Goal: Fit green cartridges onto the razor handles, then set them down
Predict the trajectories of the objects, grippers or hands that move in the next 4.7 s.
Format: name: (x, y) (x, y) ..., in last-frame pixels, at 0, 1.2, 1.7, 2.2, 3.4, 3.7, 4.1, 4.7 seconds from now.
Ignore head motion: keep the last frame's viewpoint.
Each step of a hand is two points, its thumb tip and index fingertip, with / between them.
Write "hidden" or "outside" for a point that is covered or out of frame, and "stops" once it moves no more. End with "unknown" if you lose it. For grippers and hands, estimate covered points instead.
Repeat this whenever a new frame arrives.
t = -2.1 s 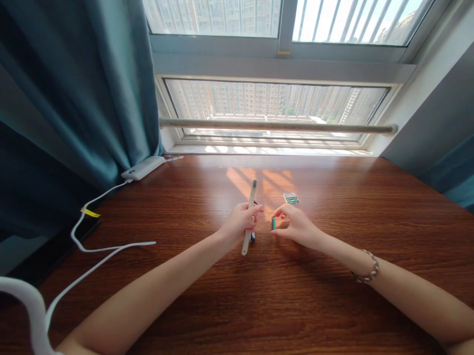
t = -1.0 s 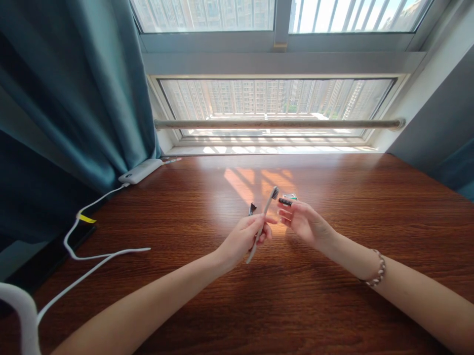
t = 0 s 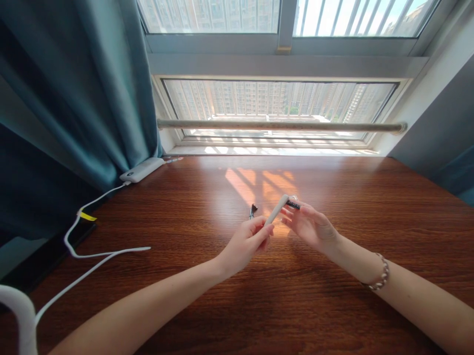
white toothbrush: (266, 226) (273, 233) (269, 231) (267, 230) (268, 231) (270, 234) stops
left hand: (274, 225)/(273, 237) (281, 235)/(274, 249) (278, 231)/(273, 246) (275, 228)/(272, 242) (276, 230)/(270, 246) (278, 233)/(272, 248) stops

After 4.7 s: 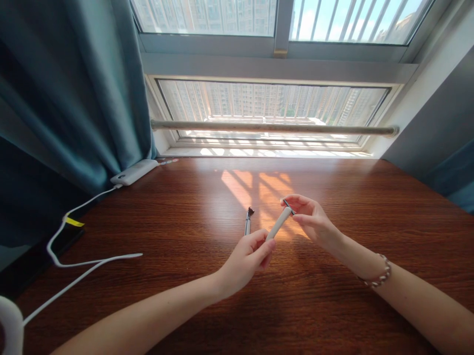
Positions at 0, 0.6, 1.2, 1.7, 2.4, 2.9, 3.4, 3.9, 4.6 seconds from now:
left hand: (277, 240)/(271, 257) (273, 232)/(272, 248) (274, 234)/(271, 250) (274, 237)/(272, 251) (270, 233)/(270, 246) (270, 233)/(271, 245) (271, 233)/(273, 246) (271, 232)/(272, 245) (272, 231)/(275, 242)
right hand: (292, 218)/(288, 200) (287, 222)/(286, 201) (289, 219)/(289, 199) (286, 220)/(288, 200) (285, 224)/(284, 203) (284, 222)/(287, 201) (286, 218)/(287, 200) stops

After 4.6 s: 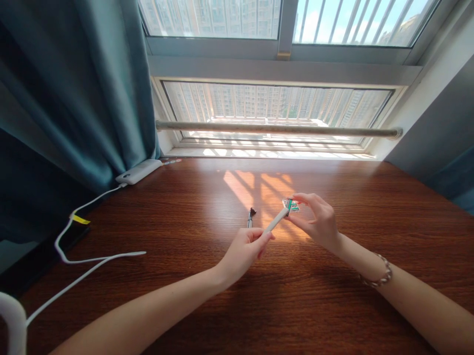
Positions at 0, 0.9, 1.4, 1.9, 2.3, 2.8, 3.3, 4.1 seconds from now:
white toothbrush: (266, 233) (262, 229) (262, 227) (254, 232) (254, 233) (256, 234) (263, 227) (258, 234)
green razor cartridge: (289, 207) (288, 209) (289, 208) (272, 233) (271, 233) (278, 228) (285, 213) (280, 227)
left hand: (273, 231)/(276, 242) (269, 228)/(273, 239) (268, 226)/(271, 238) (272, 232)/(271, 235) (273, 234)/(274, 237) (271, 231)/(275, 232) (268, 225)/(273, 241) (272, 229)/(275, 239)
right hand: (289, 216)/(293, 198) (288, 218)/(294, 196) (288, 217)/(293, 196) (276, 243)/(270, 225) (275, 244)/(271, 223) (280, 232)/(275, 226) (285, 221)/(283, 213) (280, 233)/(280, 223)

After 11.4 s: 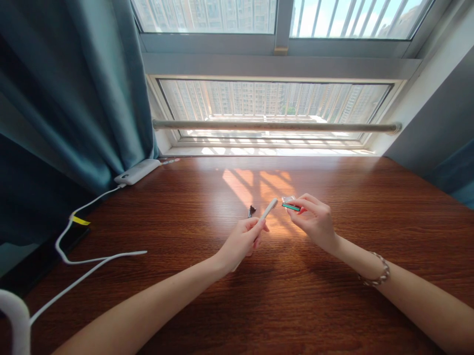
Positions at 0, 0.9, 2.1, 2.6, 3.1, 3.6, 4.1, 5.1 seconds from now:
white toothbrush: (258, 227) (292, 257) hidden (274, 222) stops
green razor cartridge: (292, 207) (316, 223) (313, 224) (310, 226) (297, 232) stops
clear plastic cartridge tray: (288, 200) (288, 200) (288, 200) (288, 200) (288, 200) (288, 200) (290, 203) (299, 261)
left hand: (266, 220)/(269, 233) (285, 232)/(281, 243) unknown
right hand: (289, 211)/(286, 205) (310, 226)/(307, 220) (308, 230)/(307, 223) (310, 227)/(300, 229) (303, 232)/(298, 230) (298, 239)/(295, 232) (292, 211)/(291, 190) (296, 237)/(303, 220)

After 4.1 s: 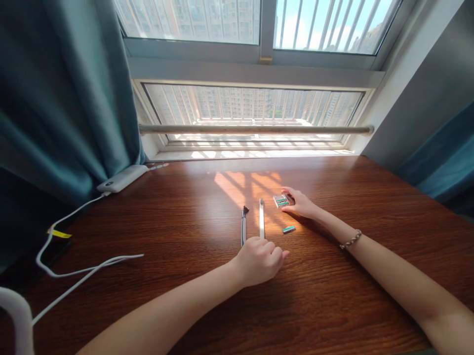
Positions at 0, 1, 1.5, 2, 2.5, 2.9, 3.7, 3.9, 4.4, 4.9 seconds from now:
green razor cartridge: (289, 230) (291, 227) (290, 222) (285, 242) (282, 244) (281, 244) (277, 240) (277, 233) (279, 228) (278, 233)
clear plastic cartridge tray: (281, 201) (291, 252) (288, 249) (284, 244) (285, 245) (285, 245) (284, 241) (284, 235) (286, 234) (284, 238)
green razor cartridge: hidden (293, 251) (288, 248) (287, 243) (286, 244) (286, 243) (285, 240) (284, 235) stops
left hand: (284, 254)/(273, 260) (303, 269)/(294, 243) (299, 264)/(289, 242) (297, 258)/(283, 241) (296, 261)/(282, 242) (296, 259)/(282, 240) (295, 255)/(284, 234) (293, 250)/(286, 224) (279, 235)/(283, 231) (282, 239)/(284, 237)
right hand: (283, 209)/(281, 188) (288, 231)/(293, 215) (290, 231)/(295, 207) (289, 256)/(292, 218) (287, 258)/(290, 223) (287, 258)/(290, 222) (290, 258)/(292, 216) (294, 255)/(296, 213) (293, 249)/(297, 220) (292, 253)/(292, 226)

